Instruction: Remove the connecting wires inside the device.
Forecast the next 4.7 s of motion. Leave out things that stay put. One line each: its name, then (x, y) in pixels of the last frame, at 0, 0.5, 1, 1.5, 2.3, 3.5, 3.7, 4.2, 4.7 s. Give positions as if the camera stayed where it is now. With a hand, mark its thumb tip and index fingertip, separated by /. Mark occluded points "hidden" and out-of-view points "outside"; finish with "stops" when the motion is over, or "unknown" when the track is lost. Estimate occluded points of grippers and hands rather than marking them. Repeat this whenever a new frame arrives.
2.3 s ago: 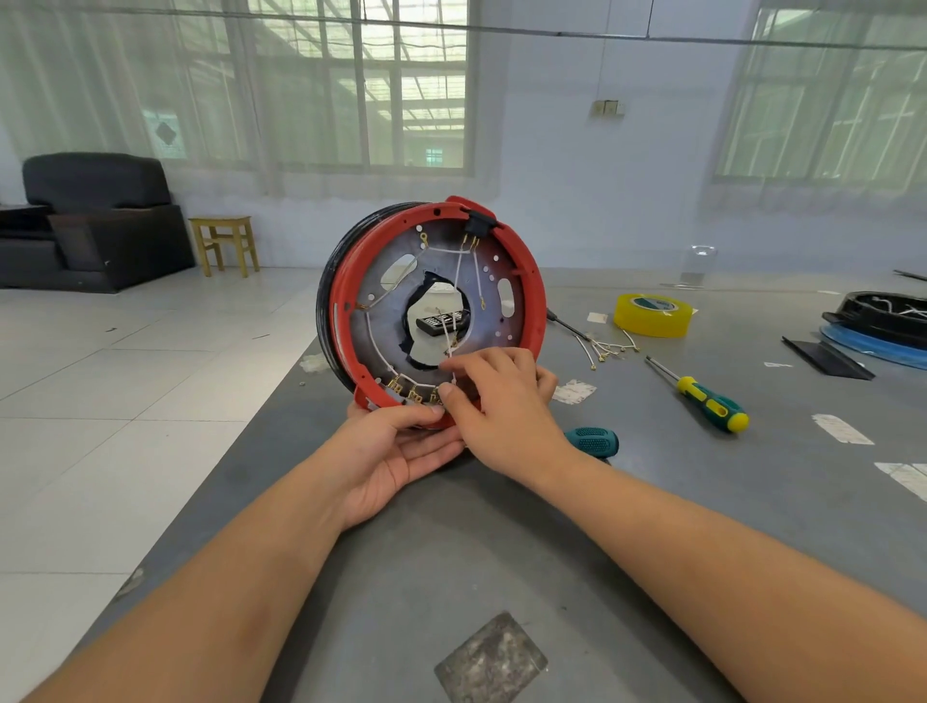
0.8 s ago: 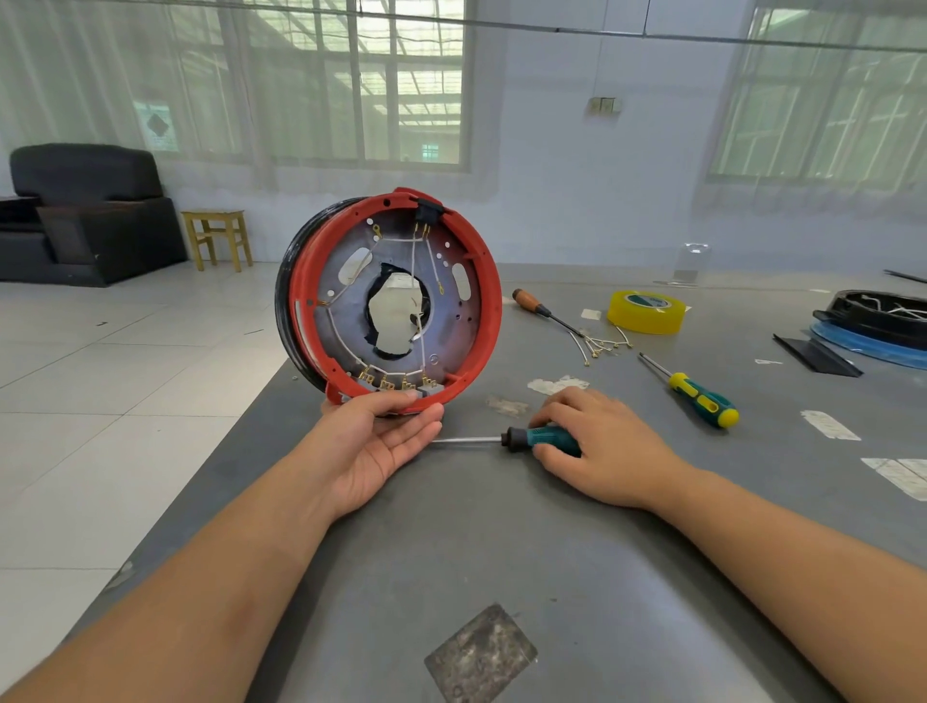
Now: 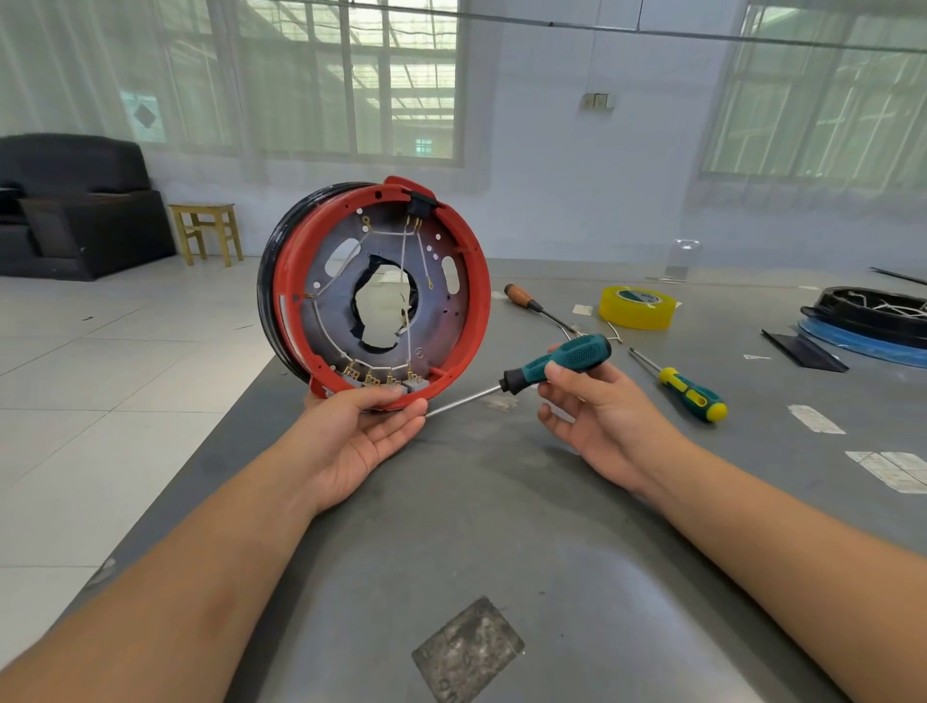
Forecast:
round red and black appliance housing: (375, 293) (381, 297) (387, 299) (396, 298) (413, 303) (379, 292) (367, 291) (360, 290) (380, 296)
teal and black screwdriver: (533, 374) (562, 370) (578, 349) (574, 347) (545, 295) (540, 359) (539, 369) (537, 386) (548, 370)
left hand: (404, 401)/(403, 390) (405, 397)/(398, 390) (406, 411)/(395, 399) (409, 414)/(370, 382) (415, 407)/(366, 378) (396, 394)/(360, 364) (392, 393)/(363, 373) (391, 391)/(362, 372) (384, 381)/(375, 383)
right hand: (545, 372)/(544, 351) (576, 343)/(574, 349) (599, 328)/(596, 327) (590, 325)/(588, 327) (527, 263)/(579, 246) (561, 368)/(597, 337) (556, 379)/(574, 355) (552, 397)/(568, 384) (572, 380)/(577, 365)

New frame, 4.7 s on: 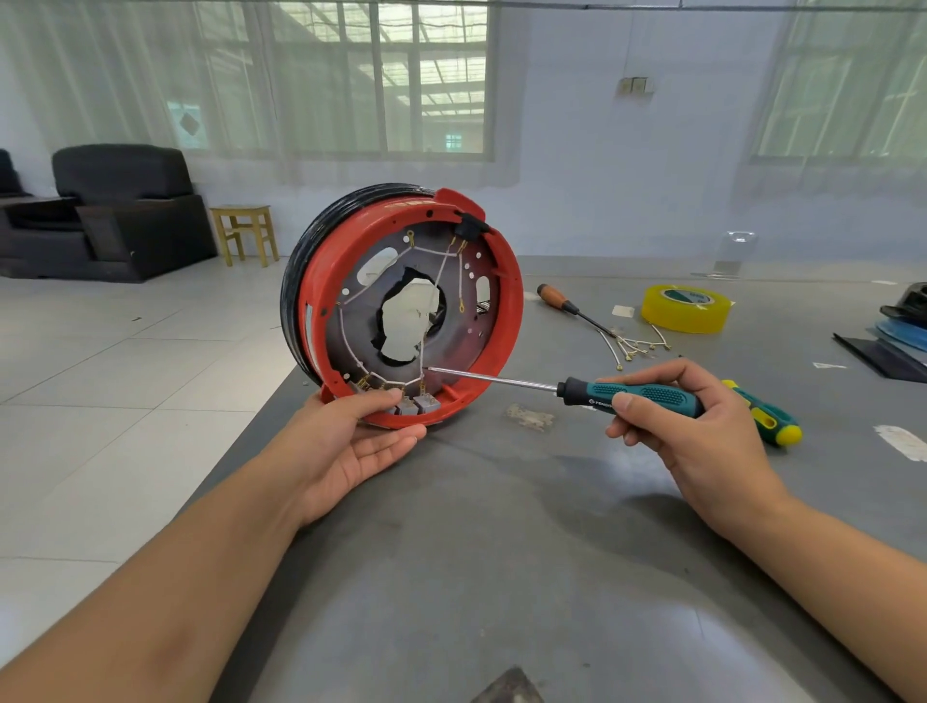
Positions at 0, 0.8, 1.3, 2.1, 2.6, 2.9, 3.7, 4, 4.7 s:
round red and black appliance housing: (403, 304) (420, 305) (431, 307) (413, 304) (377, 298) (374, 300) (389, 306) (403, 308) (417, 310)
teal and black screwdriver: (592, 394) (585, 404) (585, 395) (573, 413) (553, 432) (553, 432) (556, 431) (557, 432) (567, 424)
left hand: (406, 398)/(397, 399) (413, 430)/(388, 387) (417, 434)/(377, 375) (409, 425)/(375, 376) (396, 415)/(395, 404) (397, 409)/(397, 402) (382, 422)/(381, 411) (390, 430)/(373, 385) (395, 437)/(363, 364)
right hand: (620, 404)/(625, 385) (607, 402)/(613, 388) (607, 385)/(620, 377) (595, 415)/(597, 396) (576, 456)/(554, 414) (574, 456)/(553, 415) (578, 447)/(562, 421) (582, 443)/(564, 418) (592, 424)/(579, 405)

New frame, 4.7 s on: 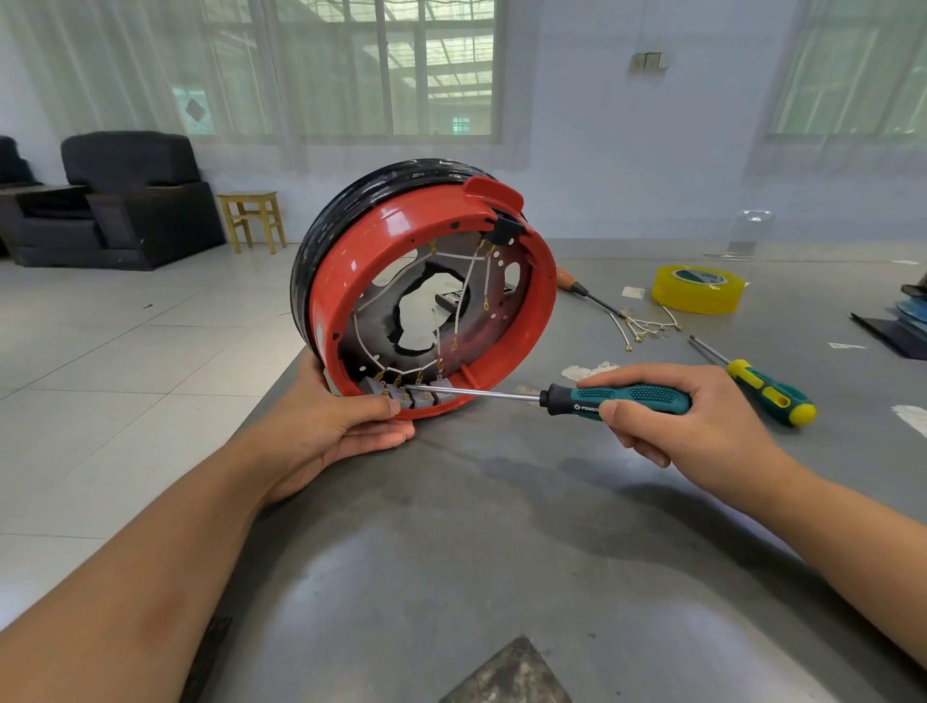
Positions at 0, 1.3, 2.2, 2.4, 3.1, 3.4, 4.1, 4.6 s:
round red and black appliance housing: (423, 288) (391, 283) (412, 285) (407, 285) (432, 291) (435, 290) (444, 292) (425, 286)
teal and black screwdriver: (575, 400) (553, 417) (568, 409) (568, 412) (577, 400) (576, 402) (578, 404) (565, 412)
left hand: (402, 416)/(370, 343) (395, 397)/(386, 383) (403, 393)/(391, 385) (401, 400)/(391, 389) (408, 416)/(381, 358) (406, 415)/(380, 356) (410, 419)/(379, 353) (408, 409)/(374, 358)
right hand: (600, 401)/(587, 380) (578, 444)/(551, 405) (591, 425)/(575, 399) (591, 423)/(575, 397) (601, 405)/(588, 379) (600, 404)/(587, 378) (602, 416)/(590, 394) (593, 430)/(576, 401)

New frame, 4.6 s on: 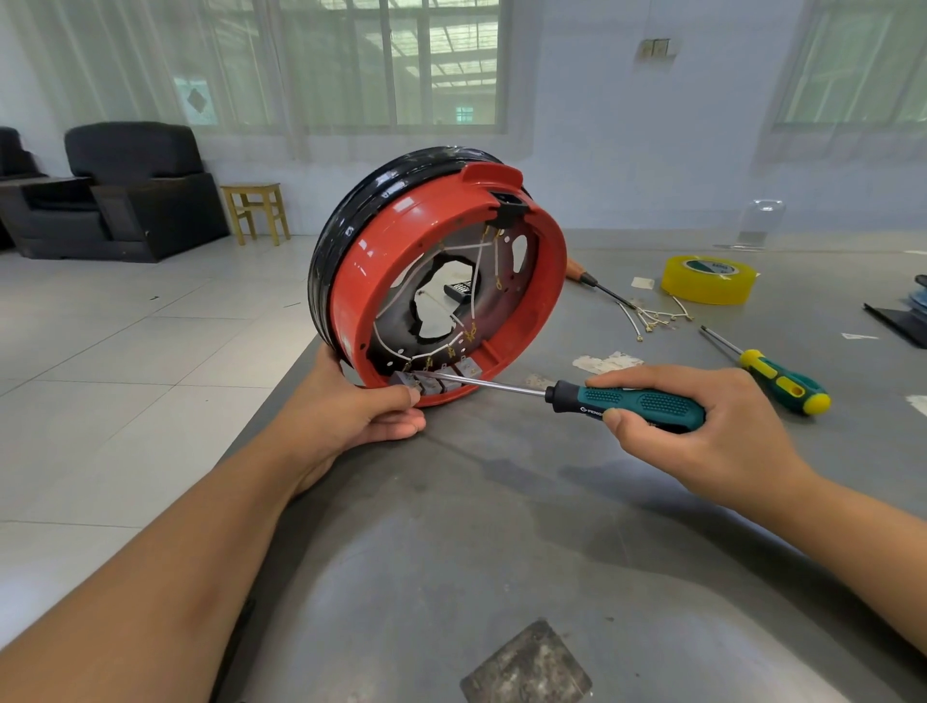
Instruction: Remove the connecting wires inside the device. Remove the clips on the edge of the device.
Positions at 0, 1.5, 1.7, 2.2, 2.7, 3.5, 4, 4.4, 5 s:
round red and black appliance housing: (437, 275) (428, 272) (421, 269) (395, 262) (389, 264) (392, 269) (413, 272) (459, 255) (512, 267)
teal and black screwdriver: (582, 400) (581, 394) (574, 395) (562, 399) (587, 388) (640, 374) (669, 383) (740, 389) (740, 389)
left hand: (421, 398)/(386, 347) (419, 393)/(389, 358) (418, 388)/(387, 354) (404, 374)/(406, 373) (402, 373)/(404, 372) (404, 368)/(403, 368) (417, 368)/(410, 368) (482, 360)/(494, 360) (396, 299)/(410, 321)
right hand: (610, 418)/(593, 389) (608, 405)/(593, 387) (607, 408)/(591, 386) (601, 417)/(577, 381) (618, 400)/(599, 373) (641, 396)/(642, 358) (656, 393)/(681, 354) (530, 347)/(550, 326) (599, 316)/(582, 333)

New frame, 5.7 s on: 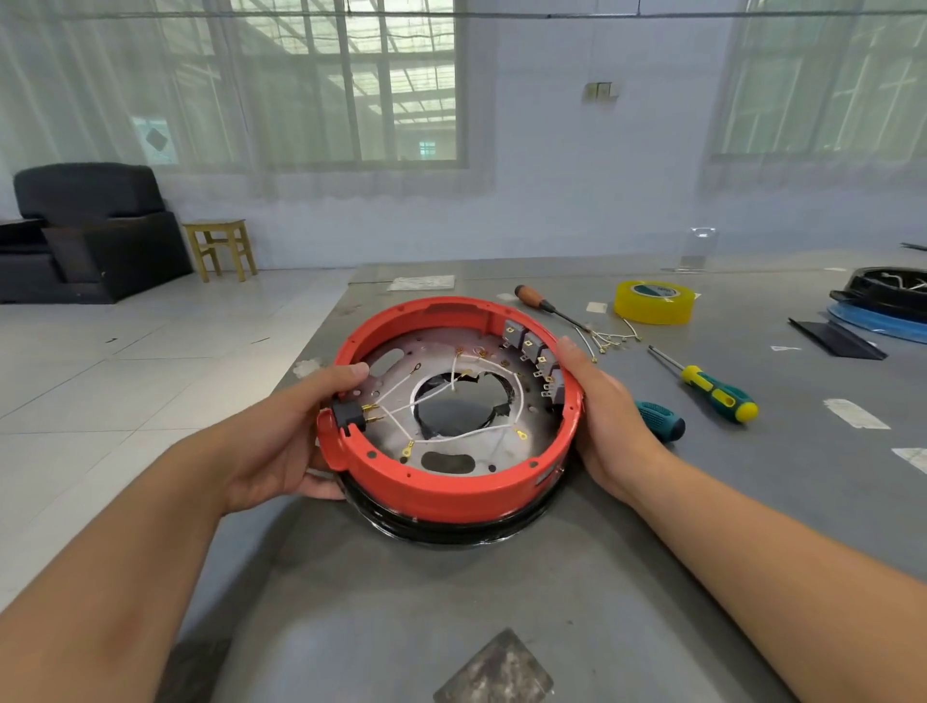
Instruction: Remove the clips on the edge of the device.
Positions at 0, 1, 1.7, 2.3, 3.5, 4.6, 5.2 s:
round red and black appliance housing: (453, 417) (457, 322) (450, 320) (441, 321) (431, 319) (420, 319) (401, 314)
teal and black screwdriver: (646, 416) (646, 416) (646, 416) (646, 416) (646, 416) (589, 413) (597, 362)
left hand: (373, 382)/(395, 397) (427, 386)/(420, 389) (443, 416)/(438, 405) (429, 432)/(408, 388) (419, 418)/(409, 409) (386, 418)/(400, 408) (379, 386)/(390, 402)
right hand: (549, 341)/(529, 378) (492, 377)/(499, 363) (498, 389)/(506, 357) (489, 392)/(497, 363) (497, 392)/(512, 352) (583, 406)/(595, 406) (611, 354)/(598, 372)

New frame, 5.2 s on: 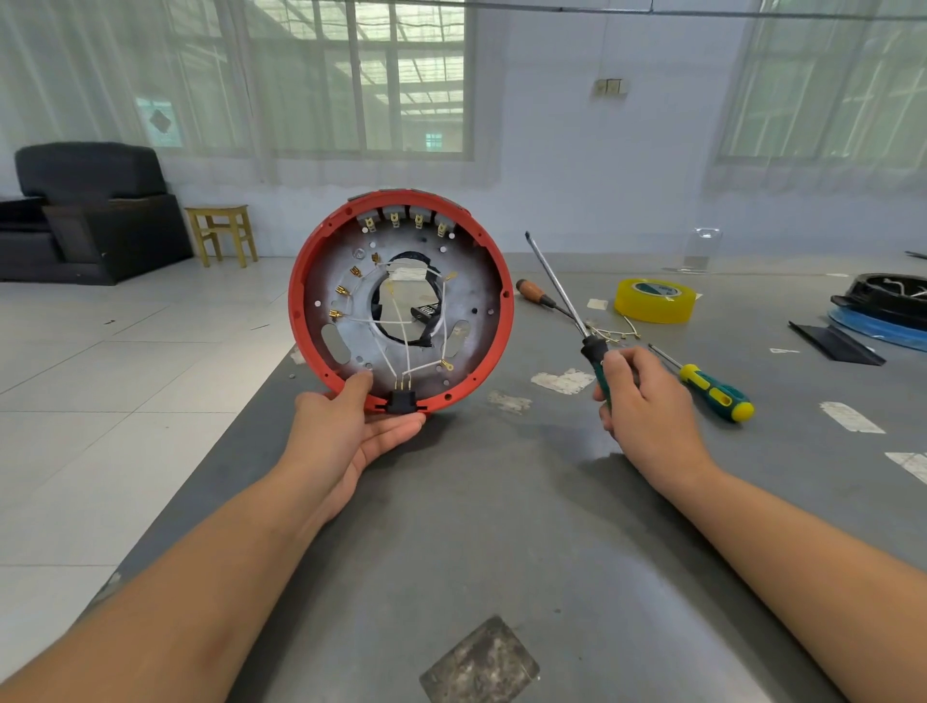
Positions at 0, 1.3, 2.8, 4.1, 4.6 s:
round red and black appliance housing: (401, 302) (392, 300) (378, 300) (367, 298) (367, 300)
teal and black screwdriver: (595, 352) (572, 384) (563, 398) (555, 421) (591, 399)
left hand: (376, 373)/(387, 389) (377, 399)/(388, 402) (373, 411)/(380, 404) stops
right hand: (610, 349)/(596, 366) (580, 392)/(569, 363) (568, 407)/(559, 382) (560, 432)/(549, 409) (593, 406)/(585, 388)

